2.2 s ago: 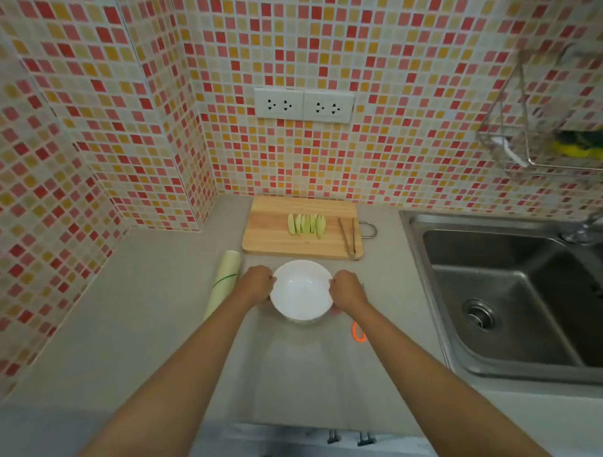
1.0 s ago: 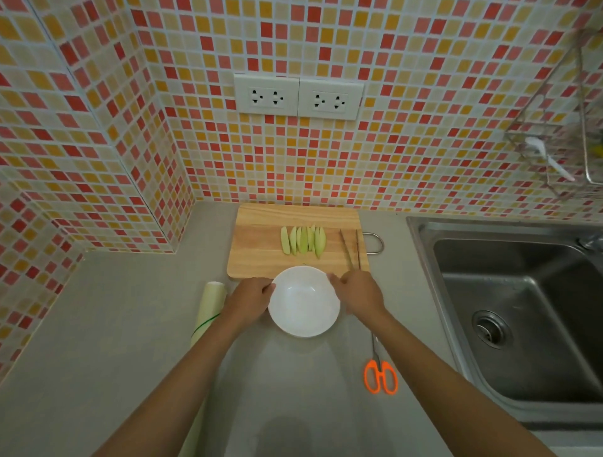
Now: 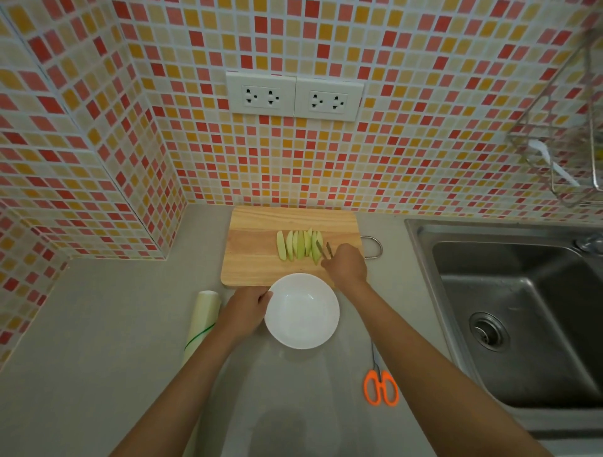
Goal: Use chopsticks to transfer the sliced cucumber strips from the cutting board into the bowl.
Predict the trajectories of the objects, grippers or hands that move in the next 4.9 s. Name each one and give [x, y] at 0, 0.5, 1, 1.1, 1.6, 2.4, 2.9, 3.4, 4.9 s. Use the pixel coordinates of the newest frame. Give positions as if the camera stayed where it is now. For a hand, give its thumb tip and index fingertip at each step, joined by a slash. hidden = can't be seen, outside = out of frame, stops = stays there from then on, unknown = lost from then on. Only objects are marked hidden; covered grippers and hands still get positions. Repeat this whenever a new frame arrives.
metal tongs: [326, 252] [324, 249] [324, 250] [325, 249] [320, 321] [324, 254] [319, 323] [314, 250] [307, 248]
cucumber strip: [320, 243] [320, 243] [321, 241] [322, 241] [307, 317] stops
cucumber strip: [315, 246] [315, 246] [315, 246] [315, 246] [315, 246] [320, 245] [302, 306] [301, 319] [301, 319]
cucumber strip: [308, 242] [308, 242] [308, 242] [308, 242] [308, 242] [308, 242] [308, 242] [308, 241] [287, 313]
left hand: [269, 291]/[275, 295] [269, 290]/[272, 299] [269, 290]/[275, 299] [269, 290]/[275, 297] [268, 292]/[268, 308] [268, 291]/[270, 305] [269, 291]/[267, 310] [268, 291]/[269, 306] [270, 290]/[265, 311]
right hand: [325, 262]/[334, 265] [325, 260]/[330, 264] [332, 264]/[331, 267] [330, 261]/[331, 266] [324, 332]/[332, 348] [331, 267]/[331, 271] [322, 333]/[330, 346] [318, 264]/[318, 270] [313, 261]/[313, 263]

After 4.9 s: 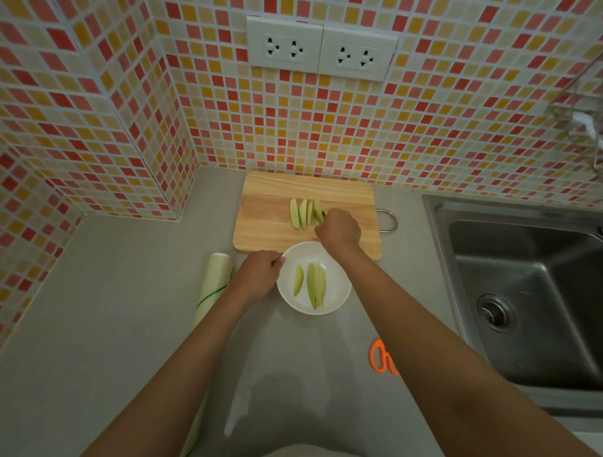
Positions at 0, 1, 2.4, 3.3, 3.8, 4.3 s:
metal tongs: [321, 218] [324, 225] [306, 226] [319, 268] [303, 218] [317, 291]
cucumber strip: [318, 210] [319, 281] [319, 281] hidden hidden hidden
cucumber strip: [302, 214] [302, 214] [303, 212] [306, 285] [306, 285] hidden
cucumber strip: [294, 213] [294, 213] [294, 213] [294, 213] [300, 210] [303, 276]
right hand: [327, 230]/[327, 232] [324, 236]/[332, 247] [315, 236]/[311, 236] [324, 280]/[336, 295] [309, 226]/[311, 233] [323, 305]/[329, 316]

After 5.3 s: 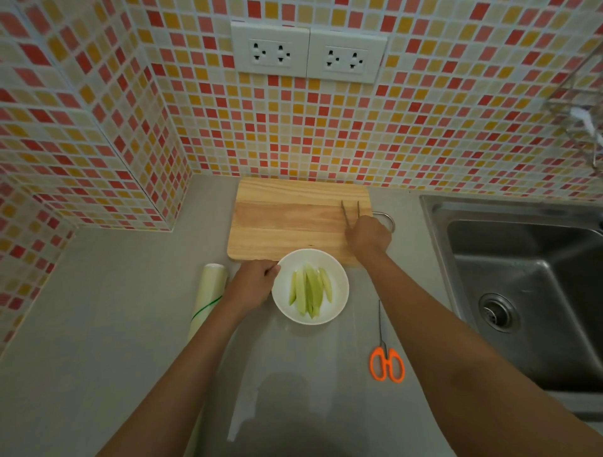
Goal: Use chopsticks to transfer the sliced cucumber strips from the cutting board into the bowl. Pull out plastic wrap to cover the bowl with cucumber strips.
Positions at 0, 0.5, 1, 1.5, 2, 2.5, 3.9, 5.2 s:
white bowl: [310, 286] [311, 287] [310, 315] [306, 343] [310, 348] stops
metal tongs: [351, 216] [353, 230] stops
plastic wrap roll: [207, 302] [207, 302] [207, 302] [207, 302] [207, 302] [209, 327] [272, 288] [278, 257]
left hand: [276, 265]/[276, 281] [277, 270]/[275, 285] [270, 296]/[273, 311] [266, 321]/[267, 339] [235, 310]/[232, 303] [207, 320]/[195, 326] [272, 289]/[275, 285] [261, 251]/[277, 251]
right hand: [356, 227]/[357, 232] [344, 257]/[351, 283] [350, 307]/[350, 336] [345, 332]/[342, 357] [348, 328]/[348, 355] [353, 316]/[351, 341] [326, 232]/[322, 244] [308, 280]/[300, 310]

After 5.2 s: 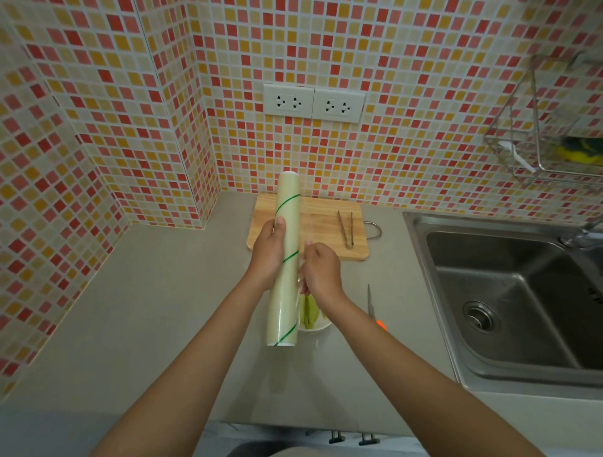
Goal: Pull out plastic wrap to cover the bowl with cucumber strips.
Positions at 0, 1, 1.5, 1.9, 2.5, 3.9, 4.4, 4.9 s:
plastic wrap roll: [285, 259] [295, 271] [289, 274] [286, 278] [278, 280] [260, 297] stops
left hand: [279, 215]/[288, 223] [300, 225]/[299, 238] [310, 237]/[301, 246] [303, 244]/[289, 249] [288, 255]/[285, 260] [269, 276]/[263, 266] [269, 277]/[265, 269] [271, 279]/[266, 270]
right hand: [309, 238]/[303, 260] [337, 235]/[323, 248] [343, 235]/[330, 249] [349, 242]/[335, 254] [359, 250]/[346, 262] [356, 274]/[347, 286] [352, 280]/[345, 293] [338, 292]/[336, 302]

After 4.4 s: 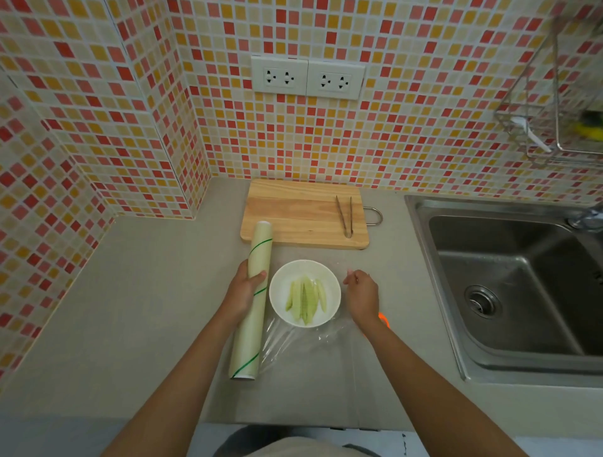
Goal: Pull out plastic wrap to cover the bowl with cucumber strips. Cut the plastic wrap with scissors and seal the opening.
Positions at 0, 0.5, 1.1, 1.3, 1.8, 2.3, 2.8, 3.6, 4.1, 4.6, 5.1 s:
orange-handled scissors: [383, 319] [383, 319] [383, 319] [383, 319] [383, 319] [383, 319] [383, 319] [371, 318] [370, 317] [347, 267] [316, 300]
left hand: [264, 272]/[260, 262] [266, 273]/[261, 263] [266, 271]/[260, 261] [267, 272]/[261, 262] [267, 272]/[262, 262] [257, 266]/[258, 260] [247, 266]/[256, 267] stops
right hand: [352, 272]/[344, 285] [337, 284]/[335, 296] [340, 257]/[329, 255] [330, 268]/[322, 262] [330, 269]/[319, 266] [333, 269]/[319, 266] [333, 270]/[320, 268] [370, 327]/[380, 328] [376, 329]/[380, 329] [344, 270]/[341, 277] [306, 294]/[305, 308]

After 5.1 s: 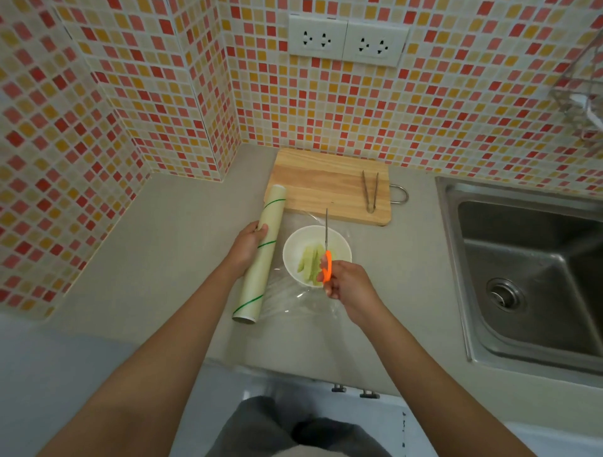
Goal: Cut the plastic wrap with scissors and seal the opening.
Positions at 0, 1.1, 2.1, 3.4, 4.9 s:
orange-handled scissors: [327, 256] [276, 362] [261, 331] [268, 283] [282, 226]
right hand: [320, 257]/[317, 270] [275, 346]/[279, 392] [258, 321]/[256, 350] [264, 274]/[264, 303] [281, 215]/[277, 247]

